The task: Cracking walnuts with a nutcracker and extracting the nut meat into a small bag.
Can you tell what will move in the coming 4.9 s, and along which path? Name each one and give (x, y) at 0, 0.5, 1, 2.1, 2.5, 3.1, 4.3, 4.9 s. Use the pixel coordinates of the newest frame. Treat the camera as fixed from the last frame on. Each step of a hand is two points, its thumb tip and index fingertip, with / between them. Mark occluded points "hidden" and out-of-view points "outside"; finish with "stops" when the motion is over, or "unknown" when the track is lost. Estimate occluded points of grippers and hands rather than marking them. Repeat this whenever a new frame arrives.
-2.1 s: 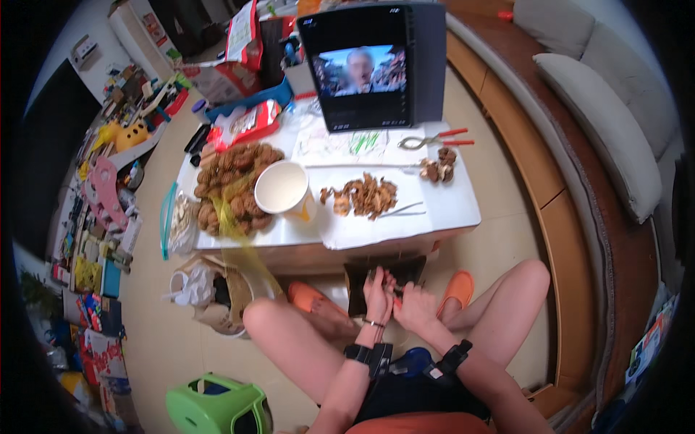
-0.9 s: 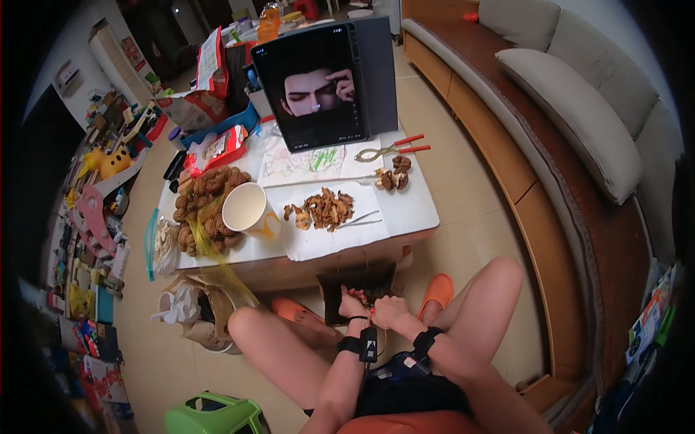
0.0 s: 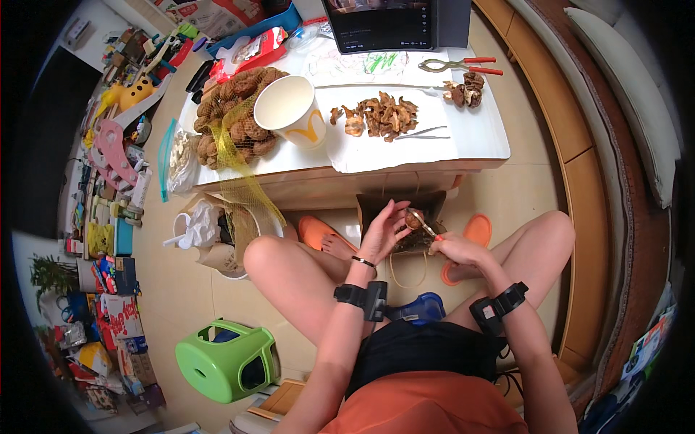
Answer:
large red-handled nutcracker: (430, 232) (423, 237) (436, 224) (437, 230) (424, 236) (417, 240) (418, 247) (417, 249)
walnut: (414, 219) (399, 215) (408, 212) (402, 212) (407, 213) (401, 217) (397, 226) (398, 223)
left hand: (394, 205)/(409, 204) (379, 197)/(403, 210) (395, 200)/(414, 202) (396, 211)/(402, 199) (398, 212)/(407, 201) (394, 207)/(412, 203) (399, 216)/(410, 216) (407, 214)/(413, 220)
right hand: (431, 248)/(444, 256) (430, 237)/(425, 254) (440, 227)/(444, 236) (443, 240)/(447, 244) (433, 239)/(436, 246) (411, 261)/(437, 242) (411, 267)/(436, 248) (412, 267)/(434, 248)

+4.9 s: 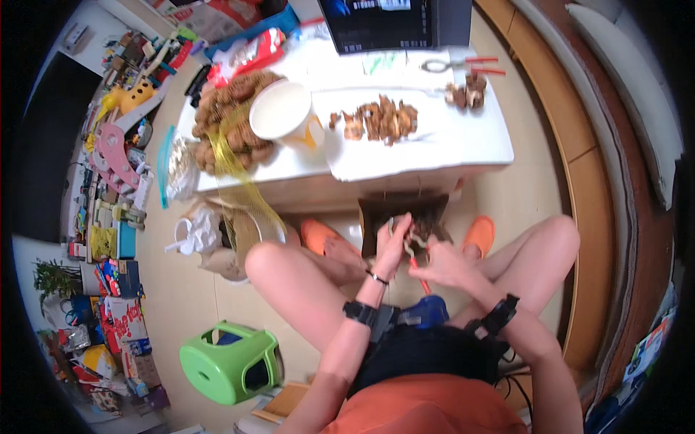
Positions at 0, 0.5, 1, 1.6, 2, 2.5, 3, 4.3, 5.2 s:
large red-handled nutcracker: (417, 253) (421, 240) (427, 245) (420, 237) (420, 243) (420, 249) (410, 243) (421, 243) (422, 242)
left hand: (407, 218)/(413, 223) (409, 210)/(412, 210) (419, 219)/(422, 217) (390, 212)/(406, 212) (393, 211)/(407, 207) (400, 217)/(416, 216) (385, 205)/(394, 220) (391, 218)/(399, 214) (387, 208)/(406, 209)
right hand: (412, 271)/(435, 252) (420, 250)/(434, 238) (428, 262)/(447, 242) (419, 253)/(435, 241) (424, 248)/(435, 245) (418, 253)/(435, 249) (410, 263)/(432, 241) (424, 254)/(436, 245) (424, 251)/(436, 247)

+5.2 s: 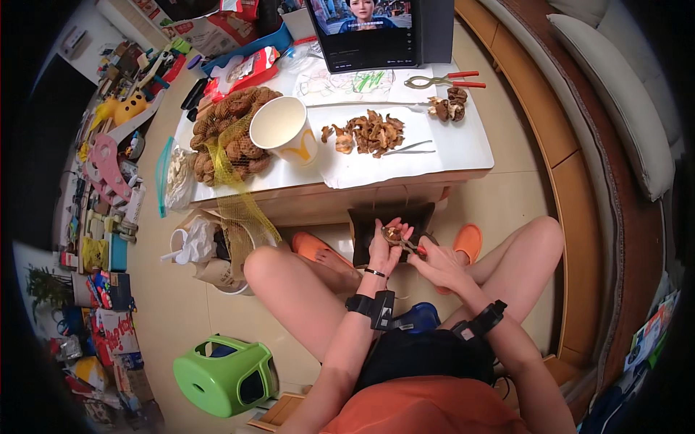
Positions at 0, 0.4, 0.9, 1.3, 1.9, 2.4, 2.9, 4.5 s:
large red-handled nutcracker: (413, 248) (426, 243) (442, 141) stops
walnut: (392, 233) (397, 239) (382, 244) (377, 243) (386, 245) stops
left hand: (379, 219)/(397, 219) (388, 221)/(405, 226) (384, 228)/(391, 230) (379, 238)/(382, 234) (392, 230)/(394, 236) (383, 253)/(383, 251) (383, 226)/(391, 232) (401, 243)/(395, 235)
right hand: (415, 257)/(427, 254) (423, 251)/(444, 245) (468, 140)/(471, 134) (477, 217)/(483, 218) (405, 243)/(413, 243) (415, 256)/(421, 252) (406, 228)/(398, 227) (408, 230)/(402, 225)

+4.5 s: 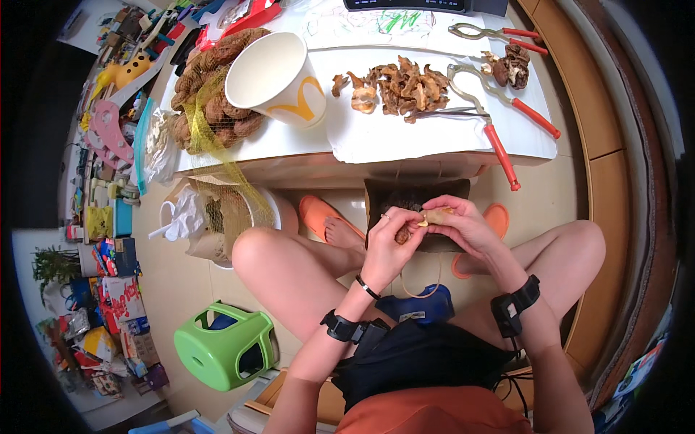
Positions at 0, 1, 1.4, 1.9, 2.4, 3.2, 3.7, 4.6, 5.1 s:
walnut: (403, 233) (406, 228) (399, 222) (399, 221) (397, 219) (399, 224) (399, 224) (343, 142) (392, 219)
broken walnut shell piece: (428, 219) (434, 210) (441, 214) (430, 214) (438, 206) (429, 214) (431, 211) hidden hidden
pale walnut kernel piece: (422, 224) (422, 214) (423, 213) (424, 211) (425, 209) (415, 212) (419, 214) (365, 117) (378, 118)
left hand: (424, 230)/(418, 219) (408, 208)/(419, 207) (418, 212)/(420, 212) (417, 213)/(418, 211) (413, 210)/(421, 202) (421, 217)/(421, 209) (419, 217)/(420, 206) (374, 128)/(360, 118) (381, 201)/(398, 194)
right hand: (435, 214)/(428, 206) (437, 219)/(433, 193) (433, 225)/(433, 197) (429, 226)/(430, 198) (442, 218)/(446, 187) (430, 227)/(433, 199) (431, 226)/(435, 199) (433, 209)/(428, 200) (439, 208)/(435, 202)

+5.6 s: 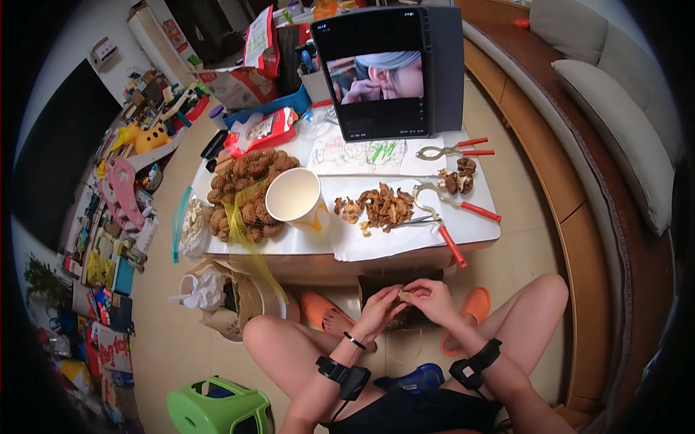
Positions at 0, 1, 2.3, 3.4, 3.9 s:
right hand: (406, 295)/(407, 290) (410, 295)/(408, 286) (414, 298)/(416, 284) (416, 298)/(412, 284) (418, 298)/(414, 279)

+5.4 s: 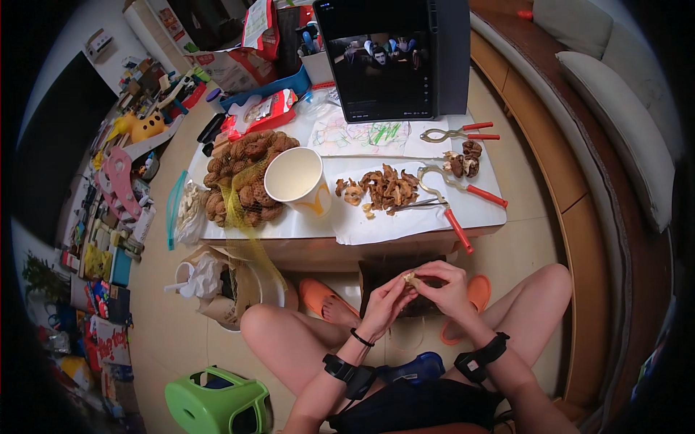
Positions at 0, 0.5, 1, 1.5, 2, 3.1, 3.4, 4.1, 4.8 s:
walnut: (409, 280) (411, 279) (410, 280) (415, 285) (417, 286) (417, 285) (420, 284) (420, 281) (425, 275)
left hand: (400, 282)/(410, 272) (399, 280)/(412, 272) (400, 273)/(415, 279) (405, 276)/(417, 289) (411, 277)/(422, 291) (417, 287)/(417, 283) (417, 283)/(419, 278) stops
right hand: (418, 283)/(417, 272) (421, 281)/(418, 271) (422, 281)/(418, 271) (425, 292)/(422, 275) (429, 290)/(425, 275) (432, 287)/(429, 278) (438, 284)/(431, 272) (437, 285)/(429, 273) (437, 276)/(429, 265)

